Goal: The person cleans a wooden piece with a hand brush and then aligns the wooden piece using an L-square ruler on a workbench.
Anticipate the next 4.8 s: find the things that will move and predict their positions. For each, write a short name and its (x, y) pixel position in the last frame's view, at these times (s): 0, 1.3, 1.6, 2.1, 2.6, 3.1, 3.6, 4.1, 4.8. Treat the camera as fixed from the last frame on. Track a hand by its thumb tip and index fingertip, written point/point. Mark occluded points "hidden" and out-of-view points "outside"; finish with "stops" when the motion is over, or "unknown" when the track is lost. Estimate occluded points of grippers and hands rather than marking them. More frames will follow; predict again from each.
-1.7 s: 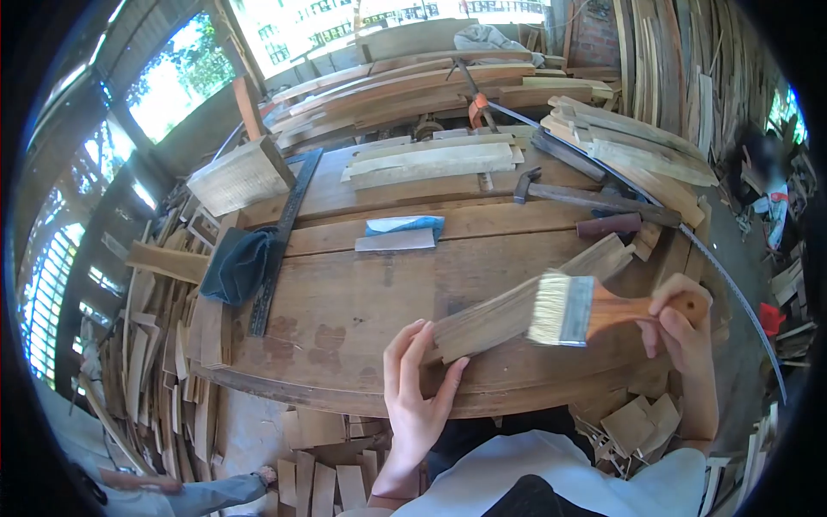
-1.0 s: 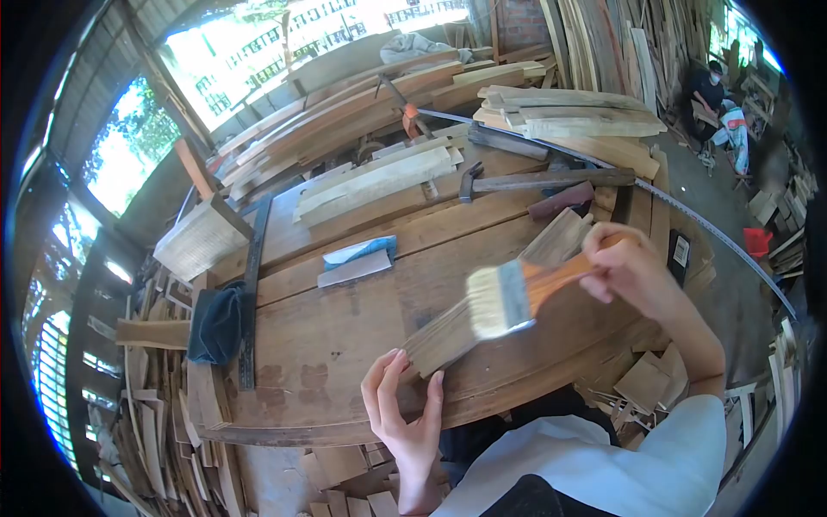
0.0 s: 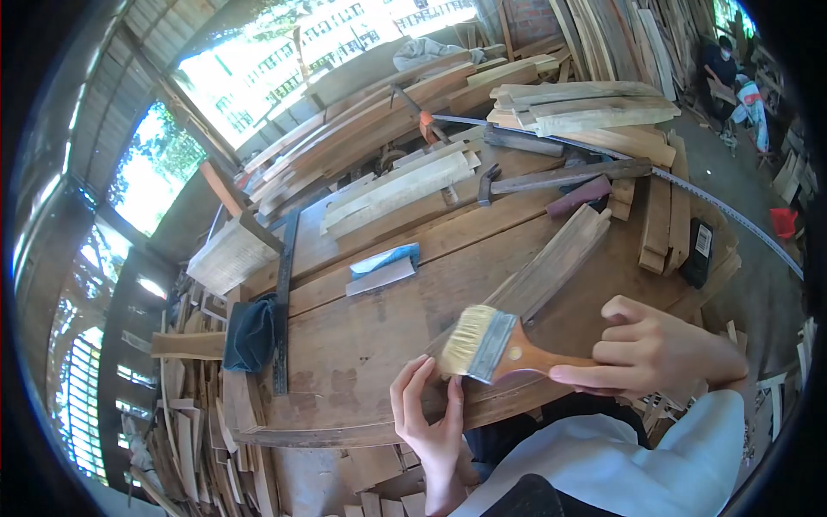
wooden-handled paint brush: (519, 354) (581, 304) (536, 373) (607, 299) (655, 303) (641, 301) stops
wooden slat with tenon ends: (532, 284) hidden (526, 290) (518, 296) stops
right hand: (592, 382)/(555, 372) (595, 378)/(597, 342) (582, 410)/(569, 392) (672, 352)/(666, 309) (710, 347)/(702, 307) (704, 336)/(693, 296) stops

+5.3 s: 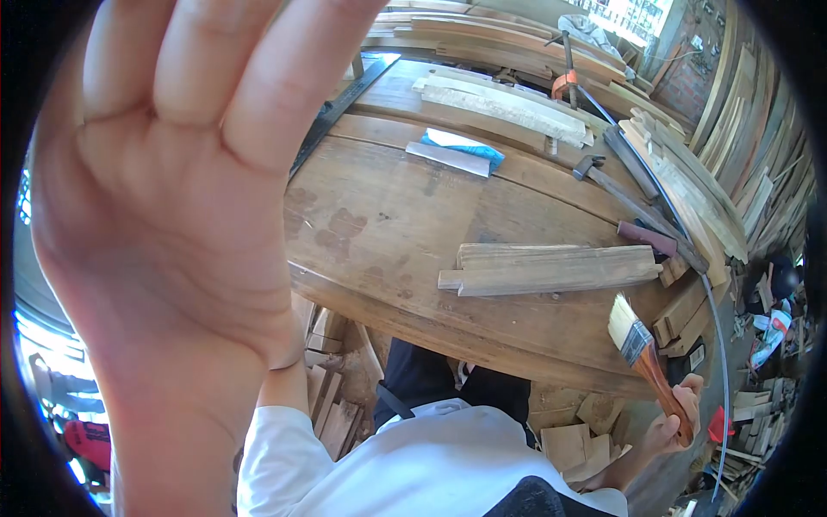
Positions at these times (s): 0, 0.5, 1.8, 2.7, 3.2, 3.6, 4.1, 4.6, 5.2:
wooden-handled paint brush: (647, 363) (646, 361) (654, 296) (667, 295) (566, 315) (655, 295) (592, 303) (628, 302) (625, 302)
right hand: (672, 425)/(678, 392) (671, 424)/(677, 391) (675, 336)/(686, 328) (671, 333)/(683, 326) (577, 369)/(601, 353) (655, 334)/(669, 331) (596, 362)/(624, 346) (627, 355)/(649, 345) (630, 360)/(651, 348)

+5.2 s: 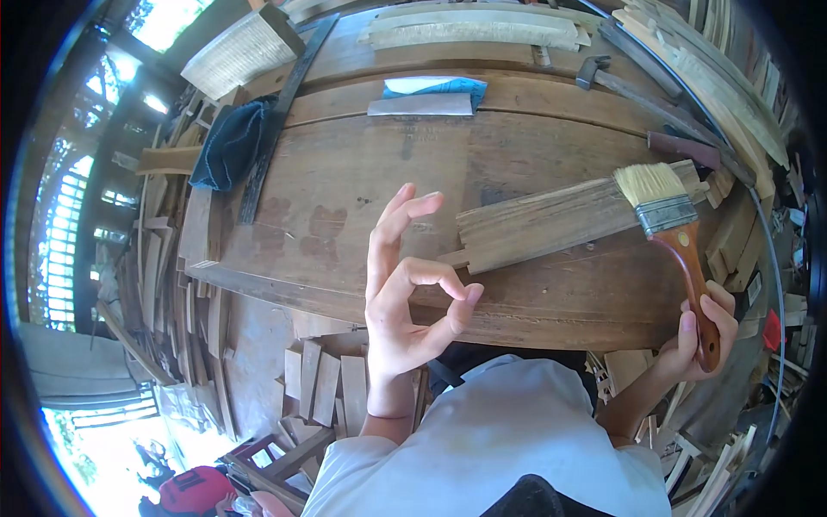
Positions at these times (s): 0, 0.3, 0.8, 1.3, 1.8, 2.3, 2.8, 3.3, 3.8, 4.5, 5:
wooden-handled paint brush: (675, 240) (671, 235) (669, 230) (665, 229) (665, 229) (663, 227) (662, 228) (667, 284) (766, 266) (745, 269) (720, 140)
wooden slat with tenon ends: (578, 216) (578, 216) (578, 216) (578, 216) (578, 216) (578, 216) (578, 216) (578, 216) (578, 216) (581, 212) (598, 237)
left hand: (470, 290)/(455, 290) (476, 290)/(452, 293) (485, 296)/(457, 292) (489, 301)/(458, 297) (489, 303)/(458, 299) (490, 315)/(459, 311) (493, 316)/(454, 312) (515, 281)/(453, 192) (506, 271)/(469, 209) (491, 276)/(466, 209) (491, 299)/(464, 225)
right hand: (687, 315)/(710, 298) (689, 317)/(710, 297) (689, 319)/(709, 298) (690, 319)/(710, 297) (690, 318)/(711, 298) (690, 319)/(710, 298) (691, 319)/(710, 297) (603, 361)/(643, 337) (694, 305)/(719, 298) (706, 312)/(729, 299) (692, 298)/(699, 249)

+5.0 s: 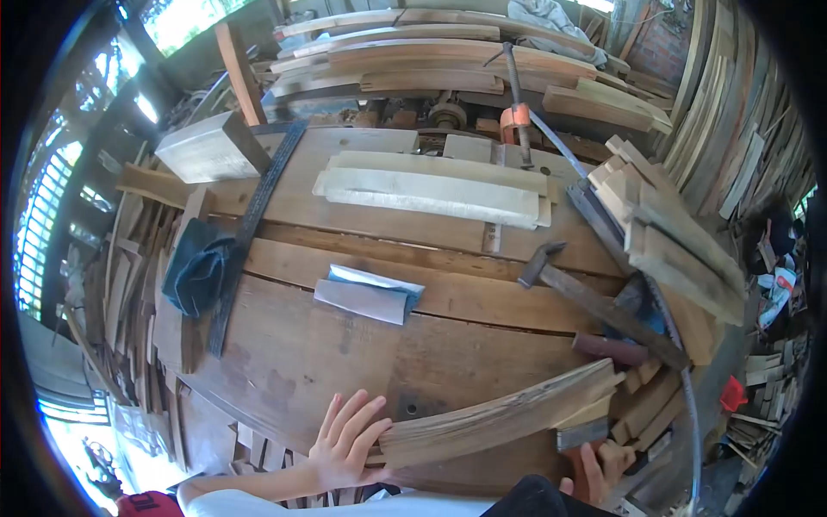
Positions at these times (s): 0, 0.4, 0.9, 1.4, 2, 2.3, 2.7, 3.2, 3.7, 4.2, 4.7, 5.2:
wooden-handled paint brush: (584, 452) (600, 464) (575, 472) (559, 482) (565, 484) (549, 509) outside (255, 374) (255, 374) (401, 311) (299, 249) (299, 249)
wooden slat with tenon ends: (501, 420) (503, 415) (499, 411) (497, 416) (500, 413) (493, 420) (421, 410) (358, 392) stops
folded blue cloth: (198, 268) (198, 268) (198, 268) (198, 268) (198, 268) (198, 268) (198, 268) (198, 268) (198, 268) (198, 268) (198, 268) (166, 232)
left hand: (400, 466)/(384, 419) (396, 473)/(387, 423) (395, 462)/(383, 426) (399, 463)/(383, 427) (396, 468)/(389, 421) (391, 471)/(384, 432) (314, 417)/(307, 373) (202, 432)/(194, 407) (248, 407)/(216, 340) (270, 386)/(254, 347) (229, 366)/(188, 313) (131, 249)/(120, 236)
right hand: (564, 483)/(585, 447) (556, 469)/(581, 441) (552, 462)/(569, 436) (547, 463)/(558, 439) (555, 467)/(564, 444) (553, 468)/(565, 444) outside/(553, 502) (374, 478)/(361, 456) (359, 441)/(384, 407) (478, 336)/(469, 349) (309, 367)/(317, 331) (464, 508)/(444, 486)

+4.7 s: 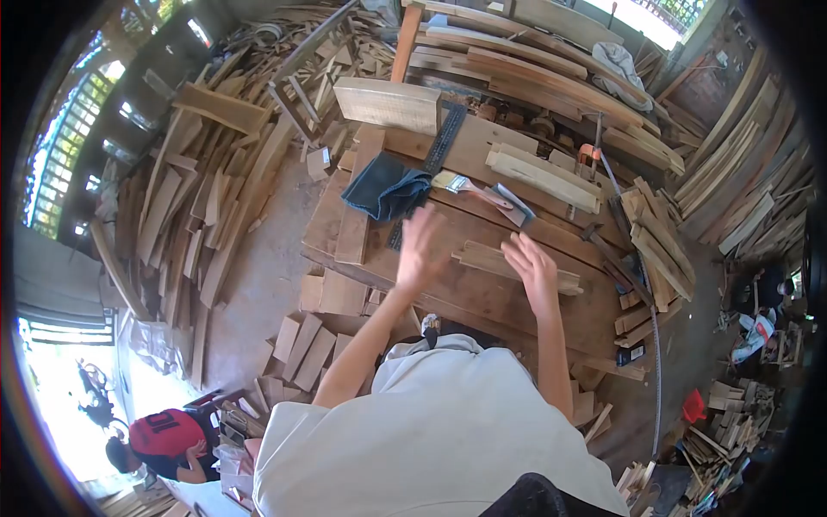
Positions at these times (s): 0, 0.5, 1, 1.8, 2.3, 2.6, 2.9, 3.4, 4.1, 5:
folded blue cloth: (385, 187) (367, 157) (365, 174) stops
dark metal L-square ruler: (437, 155) (437, 155) (439, 154) (460, 134) (628, 231) (604, 278) (564, 325) (563, 326) (570, 325) (572, 327)
left hand: (450, 251)/(441, 216) (354, 163)/(349, 151) (439, 189)/(428, 175) (466, 151)/(453, 135) (612, 295)/(591, 255) (572, 356)/(583, 305) (479, 268)/(476, 244) (478, 264)/(481, 235) (474, 262)/(473, 233) (470, 258)/(471, 237)
right hand: (533, 245)/(520, 235) (563, 330)/(551, 322) (554, 331)/(543, 325) (567, 336)/(557, 329) (526, 328)/(554, 301) (583, 362)/(573, 378) (549, 392)/(539, 411) (537, 388)/(526, 406) (550, 389)/(539, 409) (549, 391)/(539, 410)

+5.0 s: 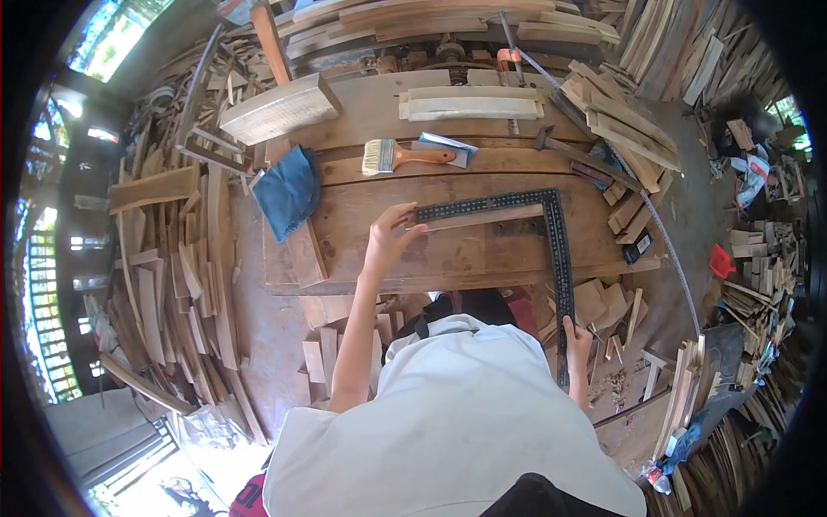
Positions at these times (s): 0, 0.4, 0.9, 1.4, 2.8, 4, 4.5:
left hand: (422, 226)/(413, 204) (418, 223)/(414, 205) (419, 222)/(417, 204) (415, 226)/(411, 209) (431, 202)/(428, 187) stops
right hand: (567, 319)/(564, 341) (565, 320)/(560, 340) (551, 322)/(556, 327) (551, 324)/(555, 334) (563, 309)/(570, 322) stops

